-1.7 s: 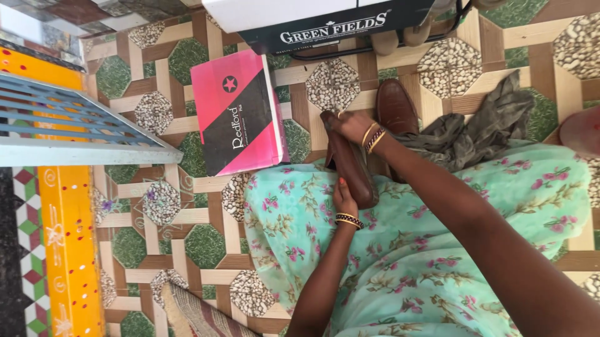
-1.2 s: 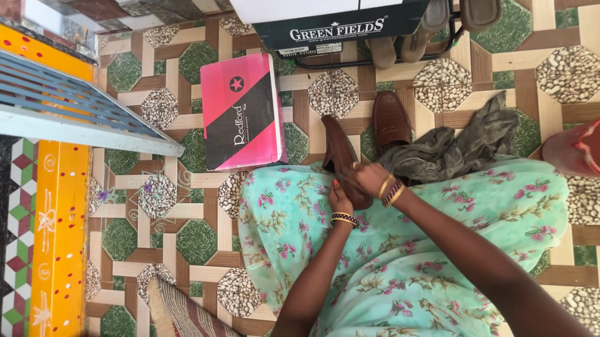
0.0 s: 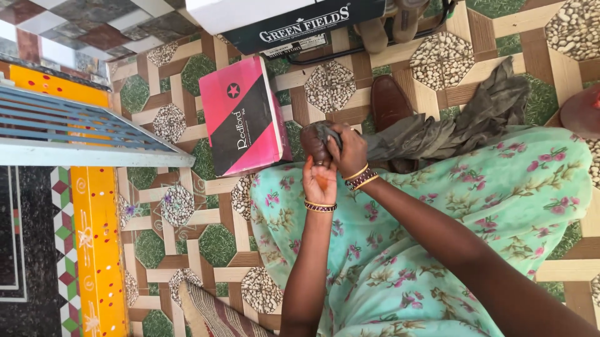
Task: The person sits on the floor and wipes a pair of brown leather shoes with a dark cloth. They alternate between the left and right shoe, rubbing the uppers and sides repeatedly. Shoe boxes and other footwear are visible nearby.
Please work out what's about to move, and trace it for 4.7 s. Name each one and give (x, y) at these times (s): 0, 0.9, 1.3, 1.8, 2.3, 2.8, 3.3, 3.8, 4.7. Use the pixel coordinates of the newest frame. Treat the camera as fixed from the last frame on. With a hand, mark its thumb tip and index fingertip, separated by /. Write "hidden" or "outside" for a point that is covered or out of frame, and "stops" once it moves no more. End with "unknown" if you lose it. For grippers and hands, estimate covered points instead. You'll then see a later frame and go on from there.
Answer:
brown leather loafer: (315, 142) (321, 157) (311, 157) (318, 140) (315, 119) stops
brown leather loafer: (391, 107) (391, 107) (391, 107) (391, 107) (391, 107) (385, 126) (384, 131) (391, 130) (382, 129)
dark grey cloth: (450, 126) (464, 131) (456, 132) (459, 130) (506, 123) (452, 107) (460, 112) (471, 117) (464, 111)
left hand: (309, 158)/(315, 154) (305, 165)/(300, 156) (307, 163)/(306, 155) (283, 152)/(289, 146) (311, 146)/(315, 140) (396, 164)/(379, 148) (384, 167)/(373, 151) (375, 168)/(372, 151) (365, 168)/(365, 148)
right hand: (330, 136)/(334, 128) (359, 146)/(365, 141) (325, 151)/(330, 141) (387, 160)/(388, 155) (549, 83)/(552, 72) (376, 109)/(371, 99) (370, 129)/(371, 127) (417, 147)/(415, 148) (388, 108)/(390, 100)

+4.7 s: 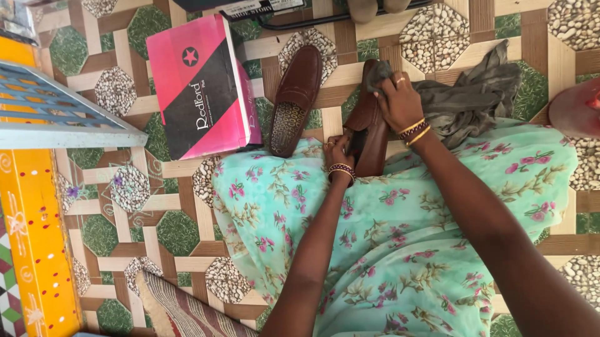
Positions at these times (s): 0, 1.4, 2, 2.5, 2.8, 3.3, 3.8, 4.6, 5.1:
brown leather loafer: (368, 120) (358, 136) (356, 132) (356, 131) (361, 129) (368, 129) (373, 131) (381, 134) (381, 132)
dark grey cloth: (459, 103) (453, 113) (455, 109) (448, 113) (459, 109) (453, 111) (466, 110) (455, 129) (446, 118)
right hand: (376, 94)/(379, 85) (376, 157)/(372, 153) (378, 132)/(369, 117) (397, 177)/(393, 182) (401, 121)/(398, 113) (374, 194)/(374, 186) (393, 114)/(396, 106) (395, 214)/(389, 206) (424, 103)/(420, 96)

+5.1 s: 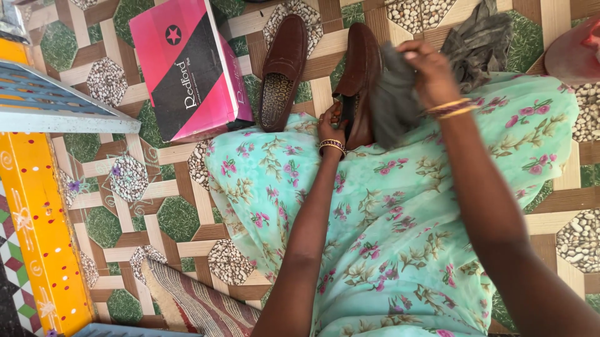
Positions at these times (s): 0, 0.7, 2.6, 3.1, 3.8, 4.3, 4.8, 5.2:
brown leather loafer: (357, 85) (368, 74) (364, 51) (348, 92) (358, 79) (348, 92) (342, 94) (344, 86)
dark grey cloth: (431, 75) (439, 82) (412, 66) (424, 58) (418, 64) (433, 62) (435, 53) (442, 51)
left hand: (345, 123)/(337, 103) (332, 95)/(328, 83) (320, 127)/(303, 125) (326, 125)/(301, 120) (316, 118)/(294, 112) (315, 121)/(290, 113) (311, 121)/(294, 115) (315, 126)/(292, 116)
right hand: (407, 62)/(403, 55) (388, 150)/(384, 129) (305, 95)/(309, 87) (358, 89)/(347, 82) (332, 117)/(308, 105) (462, 50)/(455, 29) (362, 67)/(364, 54) (396, 34)/(399, 27)

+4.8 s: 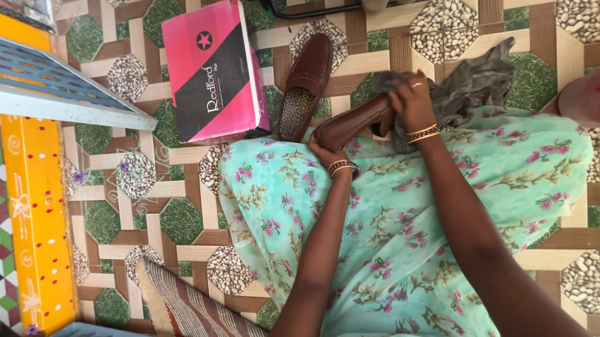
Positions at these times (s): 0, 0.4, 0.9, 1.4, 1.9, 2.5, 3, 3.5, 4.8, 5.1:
brown leather loafer: (364, 117) (370, 109) (368, 95) (354, 99) (350, 102) (351, 100) (336, 98) stops
dark grey cloth: (461, 89) (466, 88) (473, 87) (461, 95) (456, 95) (438, 106) (428, 112) (409, 105) (404, 110) (414, 108)
left hand: (331, 138)/(314, 131) (334, 144)/(313, 132) (325, 147)/(314, 137) (319, 143)/(305, 135) (319, 142)/(308, 134) (338, 139)/(331, 148) (301, 123)/(299, 118) (298, 124)/(300, 118) (297, 116)/(292, 101) (312, 121)/(295, 95)
right hand: (390, 94)/(393, 82) (424, 67)/(427, 62) (437, 66)/(449, 54) (381, 80)/(363, 67) (383, 85)/(389, 61) (381, 131)/(372, 119) (430, 119)/(417, 99) (284, 88)/(277, 67) (313, 148)/(295, 135) (375, 161)/(360, 142)

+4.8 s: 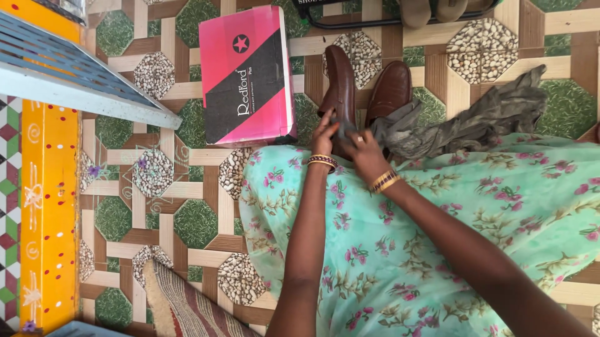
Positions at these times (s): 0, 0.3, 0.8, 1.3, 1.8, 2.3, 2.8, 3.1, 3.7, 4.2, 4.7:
brown leather loafer: (339, 98) (348, 99) (347, 106) stops
brown leather loafer: (388, 101) (388, 101) (390, 113) (384, 123) (380, 114) (384, 115) (380, 115) (381, 115) (390, 117) (388, 123) (384, 117)
dark grey cloth: (459, 124) (475, 123) (530, 112) (461, 104) (486, 104) (487, 103) (491, 102) (491, 101) (484, 103) stops
left hand: (336, 123)/(330, 109) (353, 130)/(339, 102) (372, 139)/(359, 115) (364, 139)/(361, 114) (363, 140)/(357, 116) (364, 140)/(361, 118) (364, 140)/(359, 116) (364, 142)/(357, 116) (361, 140)/(359, 121) (362, 142)/(361, 124) (361, 146)/(358, 118)
right hand: (356, 157)/(339, 142) (426, 175)/(412, 154) (582, 125)/outside (348, 94)/(332, 93) (373, 75)/(364, 70) (375, 78)/(364, 79) (353, 78)/(343, 81) (373, 72)/(357, 64) (385, 112)/(364, 115) (354, 110)/(348, 114) (381, 62)/(377, 47)

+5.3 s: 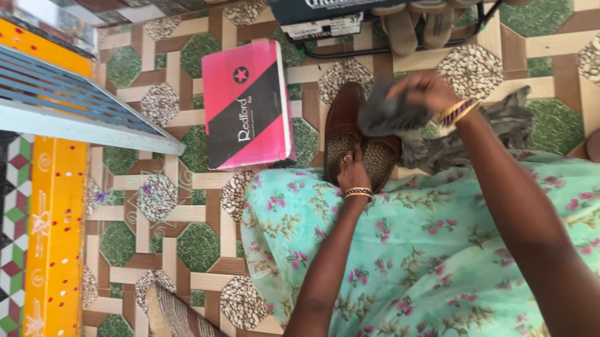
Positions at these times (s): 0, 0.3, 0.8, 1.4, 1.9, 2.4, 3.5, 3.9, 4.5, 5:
brown leather loafer: (343, 132) (344, 129) (344, 129) (354, 124) (354, 118) (371, 105) (373, 107) (373, 107) (368, 101) (369, 99)
brown leather loafer: (382, 145) (383, 138) (388, 142) (390, 139) (397, 122) (417, 105) stops
dark grey cloth: (450, 126) (482, 125) (489, 128) (472, 125) (480, 131) (472, 138) (470, 143) (462, 145) (458, 138) (454, 136)
left hand: (369, 172)/(356, 143) (368, 171)/(355, 139) (364, 172)/(355, 140) (360, 162)/(362, 134) (373, 148)/(368, 122) (392, 133)/(386, 110) (379, 192)/(375, 193) (375, 195)/(373, 196) (369, 163)/(348, 151) (355, 157)/(339, 158)
right hand: (410, 101)/(393, 95) (400, 113)/(388, 85) (416, 142)/(400, 129) (438, 110)/(431, 91) (419, 120)/(413, 102) (412, 174)/(413, 156) (391, 190)/(380, 179) (379, 190)/(372, 185) (346, 128)/(347, 119) (350, 163)/(353, 159)

